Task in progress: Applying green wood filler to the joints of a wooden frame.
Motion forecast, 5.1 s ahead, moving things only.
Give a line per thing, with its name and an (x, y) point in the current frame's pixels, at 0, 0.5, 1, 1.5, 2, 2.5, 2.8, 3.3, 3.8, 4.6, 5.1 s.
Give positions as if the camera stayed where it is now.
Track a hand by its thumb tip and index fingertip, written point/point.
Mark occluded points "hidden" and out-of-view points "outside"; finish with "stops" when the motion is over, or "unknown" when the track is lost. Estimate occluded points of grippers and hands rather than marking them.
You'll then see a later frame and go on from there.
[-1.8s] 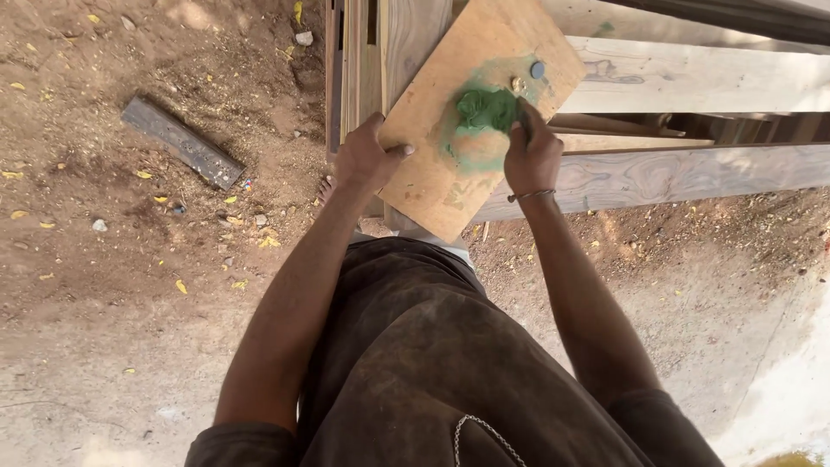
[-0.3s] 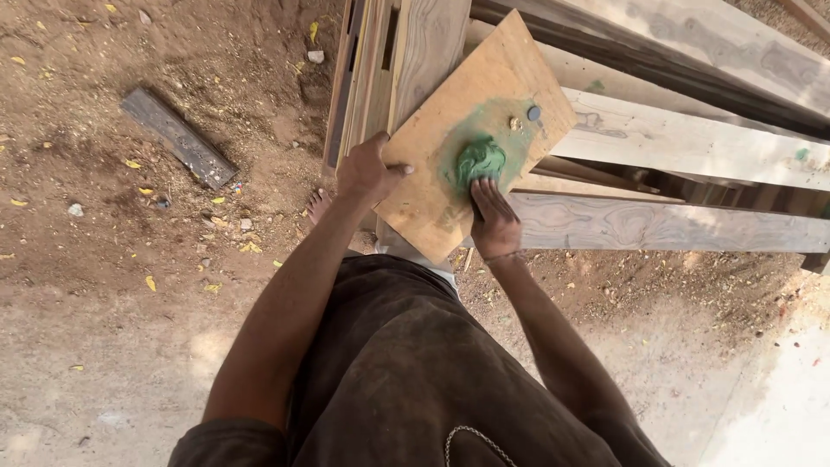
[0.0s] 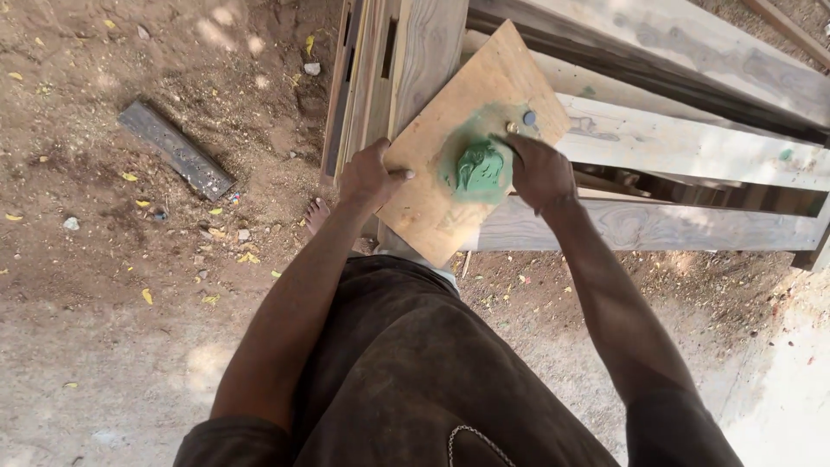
dark putty scraper: (503, 147) (499, 181) (504, 148) (477, 154) (477, 184) (499, 155) (496, 178) (448, 177) (475, 204) (493, 193) (468, 193)
lump of green wood filler: (479, 169) (473, 172) (482, 149) (465, 157) (473, 161) (472, 162) (471, 164) (474, 158) (479, 166) (472, 169) (477, 154)
right hand: (514, 150)/(508, 136) (494, 187)/(487, 184) (510, 160)/(508, 141) (483, 172)/(472, 157) (497, 188)/(472, 170) (509, 171)/(490, 161) (500, 190)/(484, 182) (479, 186)/(454, 173) (484, 194)/(474, 178) (487, 187)/(487, 180) (479, 200)/(467, 178)

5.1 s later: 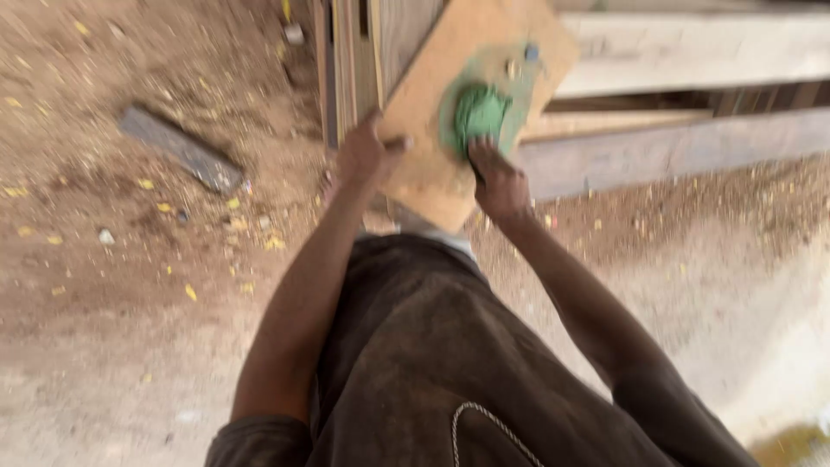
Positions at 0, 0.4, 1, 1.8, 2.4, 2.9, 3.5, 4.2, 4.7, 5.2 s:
dark putty scraper: (476, 158) (479, 110) (487, 170) (502, 144) (488, 156) (527, 68) (538, 96) (483, 151) (503, 129) (498, 159)
lump of green wood filler: (480, 114) (467, 123) (480, 133) (472, 128) (473, 120) (477, 121) (477, 121) (474, 120) (474, 122) (478, 129)
left hand: (413, 141)/(382, 115) (416, 148)/(389, 128) (418, 151)/(389, 125) (419, 148)/(392, 129) (415, 147)/(390, 130) (417, 148)/(387, 123) stops
right hand: (488, 163)/(473, 142) (493, 123)/(476, 108) (497, 171)/(478, 162) (492, 145)/(485, 135) (494, 161)/(482, 151) (537, 74)/(522, 57) (537, 107)/(532, 93) (493, 133)/(478, 132) (513, 137)/(491, 135) (498, 157)/(478, 155)

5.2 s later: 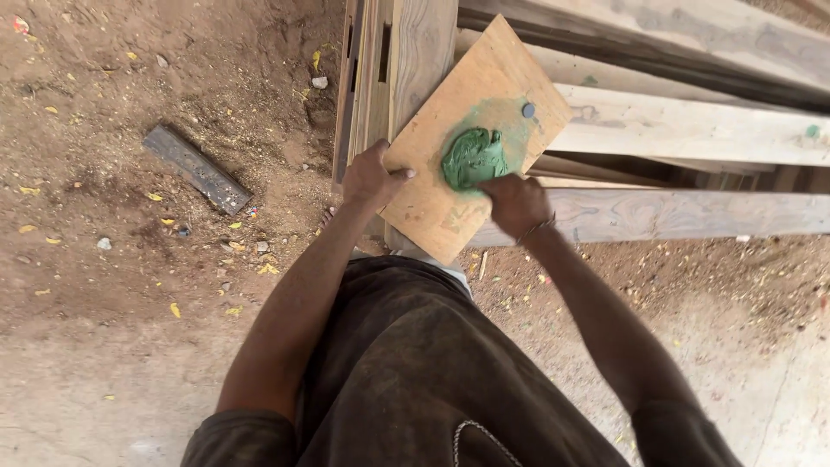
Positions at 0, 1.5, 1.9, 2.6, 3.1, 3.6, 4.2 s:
dark putty scraper: (490, 187) (492, 172) (492, 140) (502, 163) (505, 157) (464, 176) (481, 171)
right hand: (491, 184)/(472, 182) (498, 183)/(477, 182) (499, 154)/(482, 146) (512, 167)/(495, 165) (510, 166)/(500, 154) (477, 163)/(473, 165) (499, 177)/(476, 166)

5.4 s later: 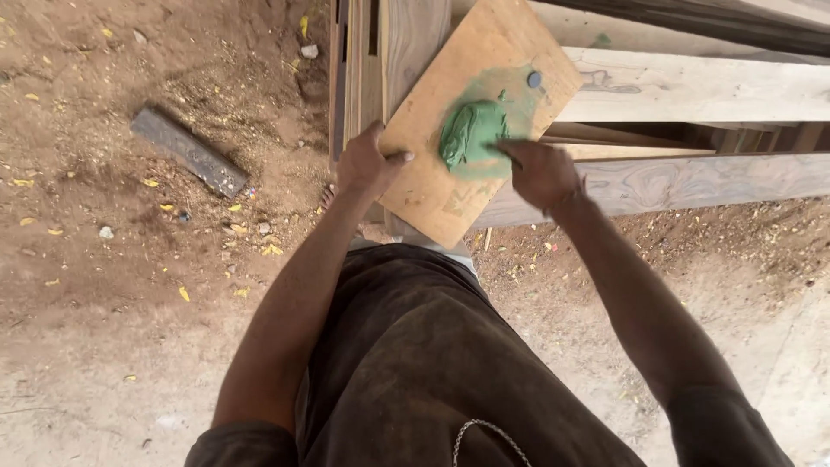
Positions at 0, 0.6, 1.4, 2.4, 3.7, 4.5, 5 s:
dark putty scraper: (503, 150) (461, 169) (491, 94) (471, 170) (475, 149) (506, 143) (507, 98)
left hand: (411, 156)/(380, 124) (411, 151)/(382, 124) (412, 151)/(388, 133) (413, 149)/(390, 132) (412, 154)/(388, 134) (414, 153)/(388, 128) (415, 152)/(392, 142)
right hand: (515, 157)/(488, 148) (482, 171)/(464, 171) (508, 106)/(490, 93) (489, 164)/(471, 147) (480, 155)/(469, 147) (515, 154)/(490, 143) (517, 117)/(503, 97)

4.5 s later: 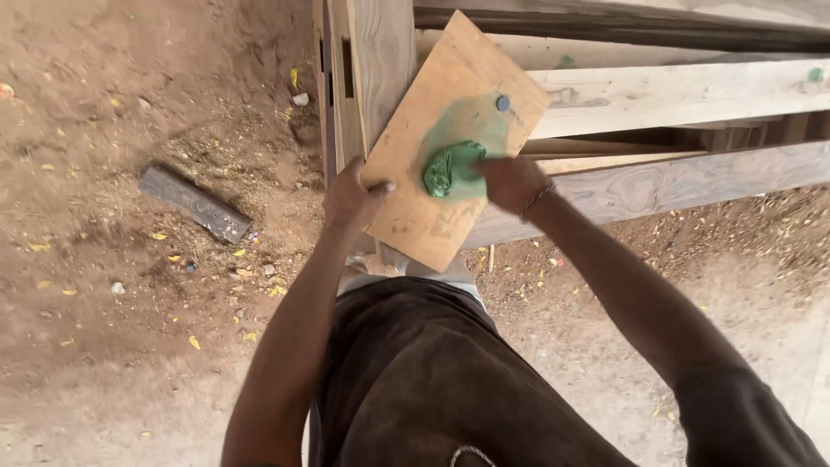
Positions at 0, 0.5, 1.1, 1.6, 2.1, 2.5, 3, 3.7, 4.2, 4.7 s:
dark putty scraper: (481, 167) (477, 126) (483, 138) (477, 171) (477, 196) (431, 148) (466, 189) (482, 133) (474, 191) (491, 141)
lump of green wood filler: (453, 169) (453, 164) (457, 164) (453, 161) (458, 160) (434, 176) (464, 163) (470, 158) (459, 158) (463, 143)
plywood mixing board: (449, 141) (450, 141) (448, 143) (446, 142) (447, 144) (440, 148) (447, 158) (448, 149) (437, 139) (438, 141)
right hand: (491, 176)/(467, 169) (488, 142)/(473, 125) (493, 147)/(475, 133) (477, 162)/(477, 153) (491, 205)/(471, 187) (450, 157)/(428, 147) (492, 174)/(462, 187) (496, 140)/(475, 129) (466, 192)/(465, 182) (495, 145)/(492, 132)

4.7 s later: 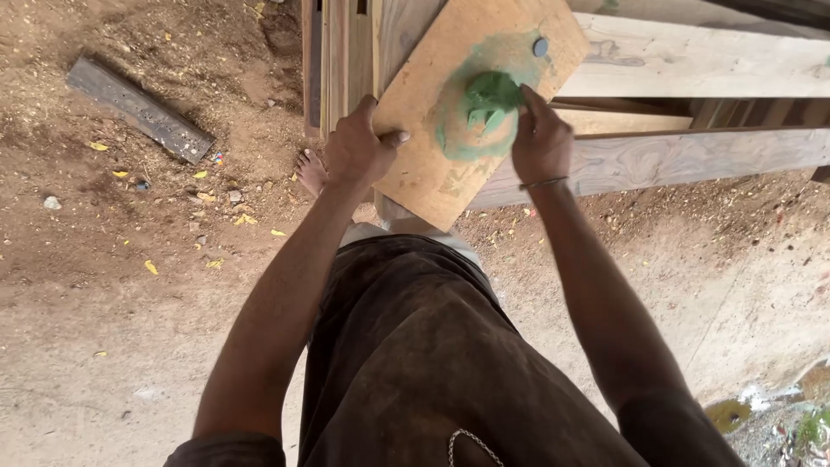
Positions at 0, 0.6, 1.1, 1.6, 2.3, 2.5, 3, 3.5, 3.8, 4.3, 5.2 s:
dark putty scraper: (523, 100) (509, 55) (453, 171) (504, 153) (514, 118) (517, 139) (536, 97) (526, 82) (467, 119) (488, 169) (495, 146)
lump of green wood filler: (490, 97) (487, 115) (483, 118) (486, 121) (485, 122) (484, 123) (493, 100) (483, 116) (465, 134) (484, 131) (475, 121)
plywood mixing board: (468, 93) (469, 97) (472, 105) (473, 107) (471, 107) (469, 103) (475, 105) stops
right hand: (527, 106)/(524, 89) (517, 61)/(506, 46) (478, 170)/(459, 166) (500, 149)/(493, 138) (519, 126)/(509, 110) (517, 142)/(511, 133) (527, 104)/(536, 86) (535, 89)/(524, 74) (483, 125)/(464, 114) (500, 167)/(487, 155) (495, 135)/(488, 127)

